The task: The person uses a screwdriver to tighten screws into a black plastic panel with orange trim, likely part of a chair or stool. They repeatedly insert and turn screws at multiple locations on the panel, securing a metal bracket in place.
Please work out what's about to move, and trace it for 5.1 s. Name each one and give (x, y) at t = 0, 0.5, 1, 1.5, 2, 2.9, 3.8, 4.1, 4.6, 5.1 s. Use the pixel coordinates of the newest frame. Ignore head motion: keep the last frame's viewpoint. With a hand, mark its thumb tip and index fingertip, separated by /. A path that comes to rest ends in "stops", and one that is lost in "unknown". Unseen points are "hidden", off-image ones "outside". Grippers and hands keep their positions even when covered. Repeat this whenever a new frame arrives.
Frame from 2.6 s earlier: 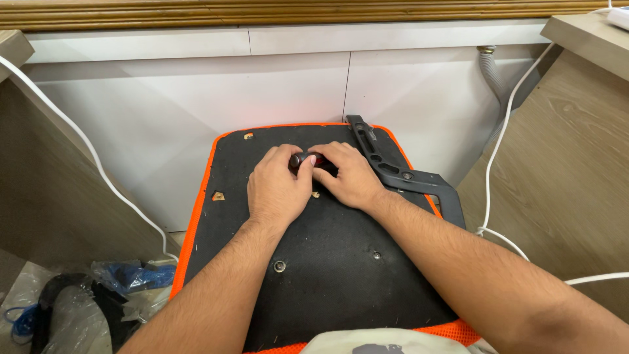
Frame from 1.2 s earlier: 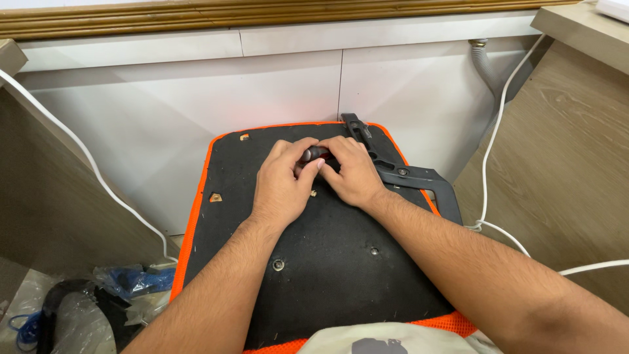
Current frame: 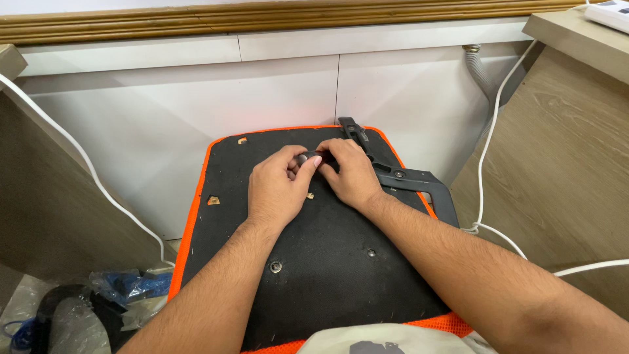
left hand: (316, 164)/(307, 157) (319, 160)/(312, 145) (315, 163)/(307, 147) (316, 166)/(309, 161) (321, 169)/(318, 149) (301, 153)/(292, 148) (283, 156)/(275, 142) (280, 153)/(271, 148) (290, 157)/(277, 141) (287, 156)/(277, 139)
right hand: (322, 164)/(321, 148) (324, 164)/(322, 145) (324, 164)/(320, 148) (323, 167)/(318, 151) (325, 166)/(317, 149) (316, 165)/(309, 143) (316, 164)/(314, 149) (314, 166)/(315, 152) stops

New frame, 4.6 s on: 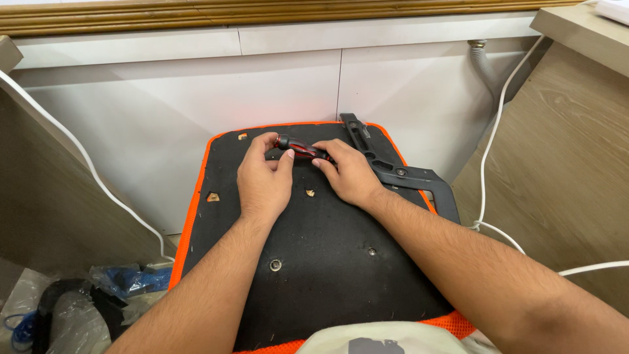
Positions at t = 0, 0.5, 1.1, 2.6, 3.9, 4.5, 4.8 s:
left hand: (288, 154)/(275, 137) (286, 153)/(276, 136) (286, 150)/(274, 137) (288, 151)/(285, 138) (288, 149)/(288, 145) (290, 148)/(287, 152) (289, 151)/(287, 143)

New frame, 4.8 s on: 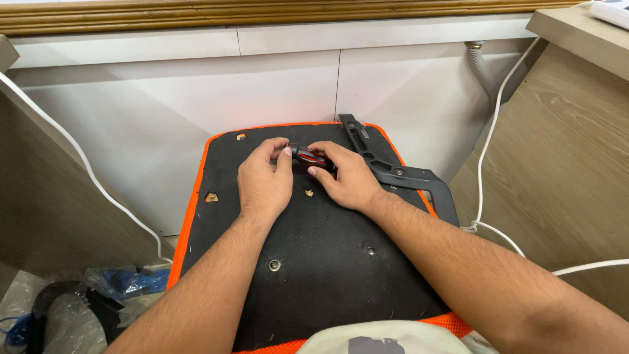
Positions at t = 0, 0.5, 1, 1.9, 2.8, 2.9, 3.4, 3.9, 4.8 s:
left hand: (288, 150)/(286, 143) (290, 153)/(288, 152) (294, 154)/(286, 154) (294, 152)/(285, 153) (297, 151)/(293, 143) (299, 145)/(291, 141) (298, 145)/(289, 144) (295, 143)/(290, 145) (300, 156)/(296, 154)

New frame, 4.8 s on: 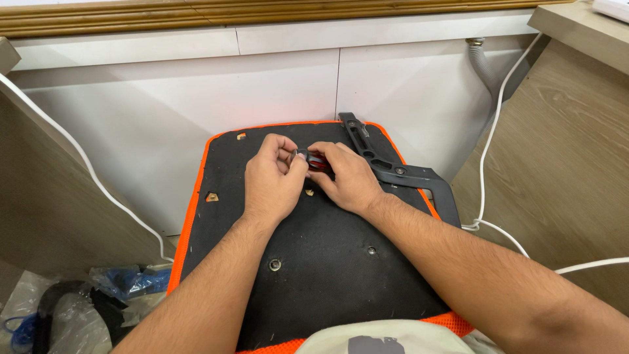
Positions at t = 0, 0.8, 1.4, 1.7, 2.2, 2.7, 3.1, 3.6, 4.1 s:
red and black screwdriver: (319, 163) (391, 102) (416, 106) (416, 107) (422, 109) (423, 110) (426, 104) (420, 111) (419, 108)
left hand: (299, 155)/(295, 154) (323, 161)/(313, 154) (328, 165)/(322, 162) (328, 167)/(324, 167) (327, 168)/(325, 168) (328, 170)/(324, 169) (327, 171)/(325, 171) (328, 173)/(326, 171) (328, 178)/(326, 171)
right hand: (310, 175)/(312, 149) (414, 55)/(387, 91) (436, 55)/(416, 95) (439, 54)/(416, 94) (450, 60)/(422, 100) (457, 60)/(427, 98) (457, 57)/(427, 95) (444, 62)/(418, 101) (444, 60)/(419, 97)

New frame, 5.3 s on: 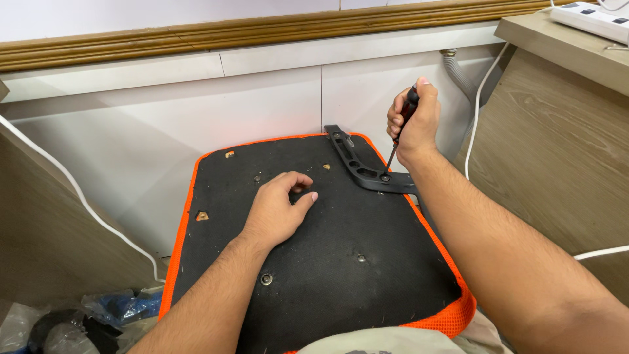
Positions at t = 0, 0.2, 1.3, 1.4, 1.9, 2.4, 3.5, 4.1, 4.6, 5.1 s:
red and black screwdriver: (405, 120) (390, 125) (346, 160) (345, 160) (349, 169) (338, 170) (343, 170) (347, 165) stops
left hand: (314, 194)/(310, 183) (307, 204)/(300, 183) (296, 207)/(293, 209) (296, 206)/(293, 209) (295, 202)/(294, 205) (288, 188)/(290, 191) (288, 209)/(291, 195) (269, 191)/(261, 175) (271, 196)/(253, 170) (265, 192)/(247, 168)
right hand: (424, 78)/(404, 109) (401, 79)/(385, 111) (355, 136)/(361, 137) (356, 138)/(361, 138) (362, 143)/(363, 145) (350, 151)/(351, 153) (355, 148)/(356, 154) (370, 143)/(374, 149) (361, 145)/(366, 147) (355, 147)/(366, 143)

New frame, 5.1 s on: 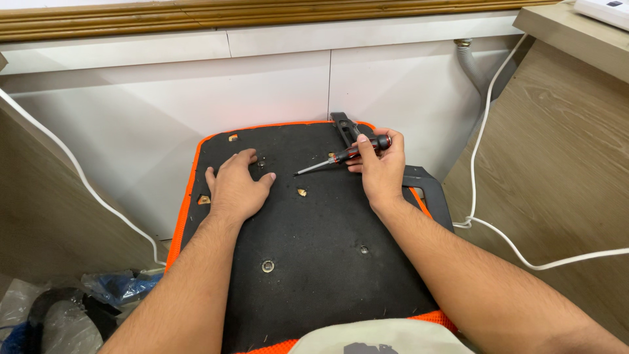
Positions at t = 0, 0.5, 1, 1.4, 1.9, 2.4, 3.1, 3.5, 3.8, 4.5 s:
red and black screwdriver: (350, 152) (339, 153) (316, 159) (315, 163) (311, 180) (310, 182) (313, 183) (320, 181) (325, 178) (350, 155)
left hand: (270, 179)/(252, 154) (271, 179)/(257, 158) (274, 183)/(261, 170) (284, 189)/(260, 170) (288, 191)/(257, 166) (286, 184)/(256, 159) (274, 176)/(271, 166) (272, 179)/(269, 168) (285, 181)/(277, 157) (297, 182)/(298, 165)
right hand: (363, 136)/(374, 132) (353, 139)/(363, 131) (327, 155)/(336, 150) (325, 164)/(330, 157) (308, 187)/(311, 177) (301, 188)/(314, 181) (302, 191)/(312, 183) (316, 185)/(320, 183) (318, 177)/(327, 177) (359, 133)/(374, 134)

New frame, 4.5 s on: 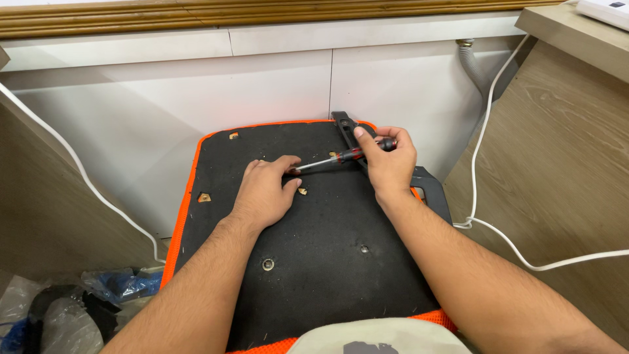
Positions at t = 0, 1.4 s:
red and black screwdriver: (351, 153) (364, 141)
right hand: (360, 132)/(375, 133) (377, 118)/(385, 111)

